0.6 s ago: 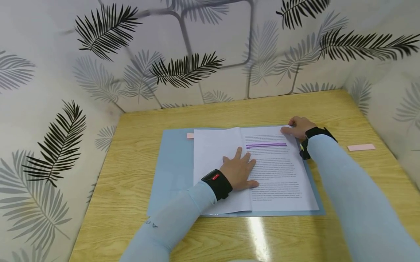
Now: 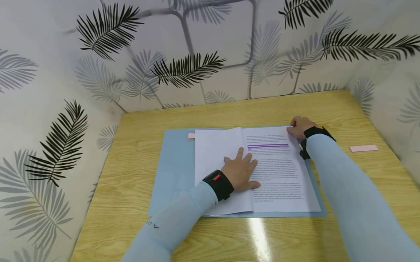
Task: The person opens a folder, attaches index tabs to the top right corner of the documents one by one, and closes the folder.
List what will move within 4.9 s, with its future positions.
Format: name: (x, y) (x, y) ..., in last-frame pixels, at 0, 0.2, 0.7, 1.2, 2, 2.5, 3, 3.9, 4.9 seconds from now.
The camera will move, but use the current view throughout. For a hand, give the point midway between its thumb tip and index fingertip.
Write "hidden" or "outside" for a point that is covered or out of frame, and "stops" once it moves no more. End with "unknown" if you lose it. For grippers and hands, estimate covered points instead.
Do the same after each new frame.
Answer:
printed page with purple highlight: (280, 170) (280, 170) (280, 170) (280, 170) (280, 170) (278, 169) (278, 168) (279, 165) (251, 157)
left hand: (256, 169) (256, 169) (256, 169) (254, 165) (209, 173) (206, 174) (206, 175) unknown
right hand: (284, 128) (282, 130) (283, 130) (297, 124) (296, 168) (296, 170) (297, 175) (298, 169) (255, 156)

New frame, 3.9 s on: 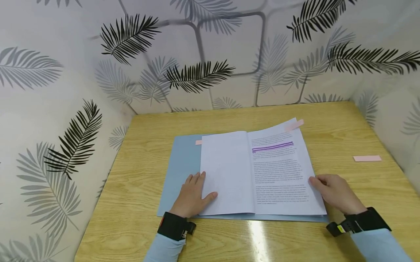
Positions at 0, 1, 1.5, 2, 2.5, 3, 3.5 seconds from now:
printed page with purple highlight: (283, 170) (257, 161) (226, 170) stops
right hand: (302, 175) (260, 160) (240, 169) (238, 173) (237, 174) (237, 173) (275, 156)

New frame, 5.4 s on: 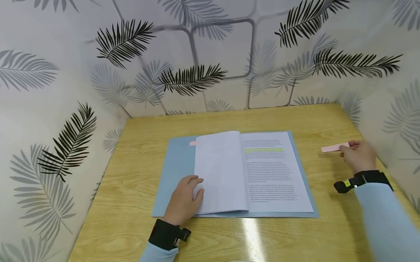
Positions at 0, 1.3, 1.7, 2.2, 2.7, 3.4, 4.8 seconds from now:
pad of pink index tabs: hidden (232, 180) (234, 179) (236, 177) (237, 173) (237, 173) (246, 174)
left hand: (205, 180) (232, 177) (234, 176) (236, 174) (236, 170) (233, 166) (234, 172)

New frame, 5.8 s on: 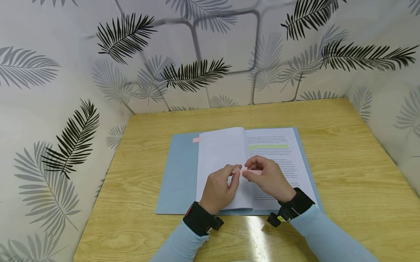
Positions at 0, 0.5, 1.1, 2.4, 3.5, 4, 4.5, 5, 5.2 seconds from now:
pad of pink index tabs: (251, 172) (254, 172) (281, 164) (366, 157) stops
single pink index tab: (238, 170) (238, 172) (223, 169) (211, 171) (212, 171) (239, 178) (242, 183) (245, 188) (247, 188)
left hand: (238, 169) (236, 169) (225, 169) (215, 170) (217, 171) (239, 177) (242, 185) (245, 183) (247, 183)
right hand: (242, 167) (245, 167) (276, 158) (359, 154) (356, 145) (259, 169) (244, 182) (247, 188) (250, 187)

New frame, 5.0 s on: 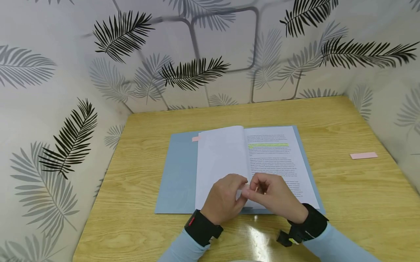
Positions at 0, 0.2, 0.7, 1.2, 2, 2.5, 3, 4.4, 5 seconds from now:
single pink index tab: (244, 187) (246, 187) (249, 187) (259, 186) (298, 147) (299, 141) (296, 132) (285, 133) (286, 132)
left hand: (245, 182) (246, 182) (246, 183) (248, 184) (262, 166) (256, 166) (256, 167) unknown
right hand: (246, 187) (249, 186) (255, 184) (256, 180) (287, 146) (289, 140) (287, 133) (279, 133) (280, 133)

